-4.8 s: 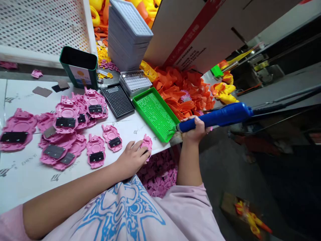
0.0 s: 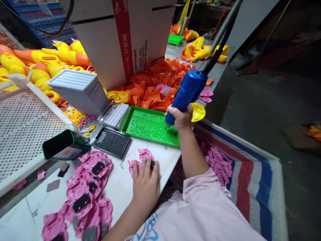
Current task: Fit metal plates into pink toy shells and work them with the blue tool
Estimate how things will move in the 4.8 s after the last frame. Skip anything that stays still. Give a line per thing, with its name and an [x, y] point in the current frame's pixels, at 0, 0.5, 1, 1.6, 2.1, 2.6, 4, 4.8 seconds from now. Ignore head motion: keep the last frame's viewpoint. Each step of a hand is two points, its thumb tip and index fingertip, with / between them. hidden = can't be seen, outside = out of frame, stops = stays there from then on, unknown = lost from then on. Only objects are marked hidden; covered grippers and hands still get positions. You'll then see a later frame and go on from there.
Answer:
blue electric screwdriver: [186, 96] [184, 96] [183, 102] [184, 113] [187, 113] [197, 131] [164, 135] [187, 118]
pink toy shell with plate: [147, 159] [147, 158] [148, 160] [147, 163] [146, 165] [147, 168] stops
pink toy shell with plate: [134, 168] [134, 167] [135, 167] [134, 171] [133, 174] [133, 177] [135, 176] [136, 174]
left hand: [157, 174]/[158, 162] [157, 174]/[157, 163] [156, 175]/[158, 165] [158, 177]/[158, 168] [155, 181]/[156, 171] [157, 186]/[157, 174] stops
right hand: [167, 107]/[171, 108] [167, 106]/[174, 106] [166, 111]/[172, 111] [165, 123]/[170, 122] [167, 126]/[170, 125] [168, 150]/[163, 138] [140, 157]/[144, 148] [166, 129]/[168, 128]

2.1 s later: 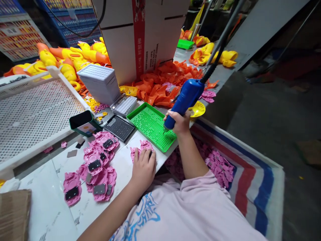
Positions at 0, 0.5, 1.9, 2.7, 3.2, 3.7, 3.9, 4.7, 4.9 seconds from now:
blue electric screwdriver: [184, 102] [187, 109] [163, 114] [182, 102] [178, 102] [177, 102] [176, 102] [161, 116] [160, 115]
right hand: [167, 112]/[170, 112] [165, 123]/[162, 117] [143, 131]/[147, 126] [165, 112]/[168, 113] [164, 111]/[167, 113] [163, 112]/[166, 114] [163, 112]/[167, 114] [148, 128]/[149, 128] [147, 128]/[149, 128]

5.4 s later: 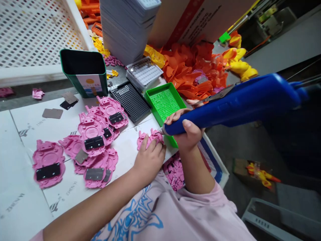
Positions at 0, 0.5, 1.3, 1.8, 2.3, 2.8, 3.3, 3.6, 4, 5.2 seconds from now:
blue electric screwdriver: [231, 106] [265, 112] [244, 99] [241, 98] [296, 105] [235, 112] [221, 111] [241, 106] [246, 105] [243, 104]
pink toy shell with plate: [142, 141] [142, 143] [143, 143] [153, 146] stops
left hand: [163, 153]/[165, 147] [166, 158]/[169, 152] [163, 164]/[165, 153] [158, 166]/[163, 155] [158, 163]/[160, 155] stops
right hand: [183, 120]/[181, 118] [217, 117]/[211, 113] [214, 102]/[210, 105] [211, 102]/[208, 106] [240, 111]/[223, 115] [199, 123]/[193, 118] [177, 128]/[179, 119] [201, 121]/[194, 118] [214, 108]/[211, 111] [208, 110]/[207, 114]

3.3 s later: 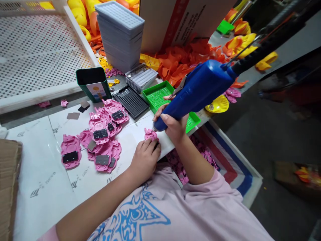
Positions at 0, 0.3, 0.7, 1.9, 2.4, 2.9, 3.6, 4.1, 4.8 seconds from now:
blue electric screwdriver: [195, 93] [205, 85] [225, 85] [221, 85] [221, 86] [240, 79] [221, 86] [255, 80] [199, 97]
right hand: [160, 113]/[164, 107] [175, 103]/[174, 103] [196, 94]/[198, 98] [191, 97]/[193, 101] [191, 98]/[191, 101] [202, 94]/[202, 99] [192, 98]/[192, 102] [212, 96]/[204, 100] [171, 111]/[171, 101]

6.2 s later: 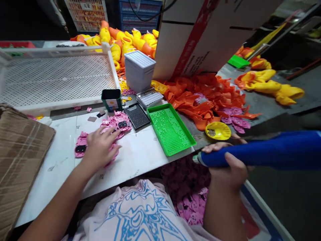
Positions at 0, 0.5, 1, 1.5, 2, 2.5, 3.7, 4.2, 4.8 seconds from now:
blue electric screwdriver: [261, 153] [208, 116] [206, 113] [203, 111] [210, 109] [192, 110] stops
pink toy shell with plate: [109, 127] [116, 134] [153, 147] stops
left hand: [120, 145]/[121, 134] [118, 142]/[121, 134] [156, 159]/[157, 153] stops
right hand: [224, 154]/[232, 137] [183, 123]/[187, 115] [181, 121]/[185, 113] [178, 122]/[182, 113] [186, 121]/[182, 119] [169, 124]/[170, 118] [169, 124]/[169, 122] stops

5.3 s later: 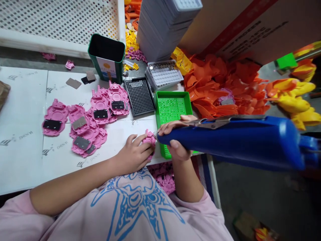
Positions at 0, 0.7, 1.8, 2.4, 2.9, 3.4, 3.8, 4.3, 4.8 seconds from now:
blue electric screwdriver: [236, 141] [297, 164] outside [246, 129] [236, 127] [288, 136] [309, 152] [231, 131] [213, 134]
right hand: [170, 141]/[171, 131] [219, 152]/[221, 139] [241, 157]/[241, 139] [200, 130]/[208, 113] [191, 129]/[198, 117] [215, 133]/[225, 113] [219, 145]/[214, 129] [184, 136]/[184, 126] [162, 139]/[164, 129]

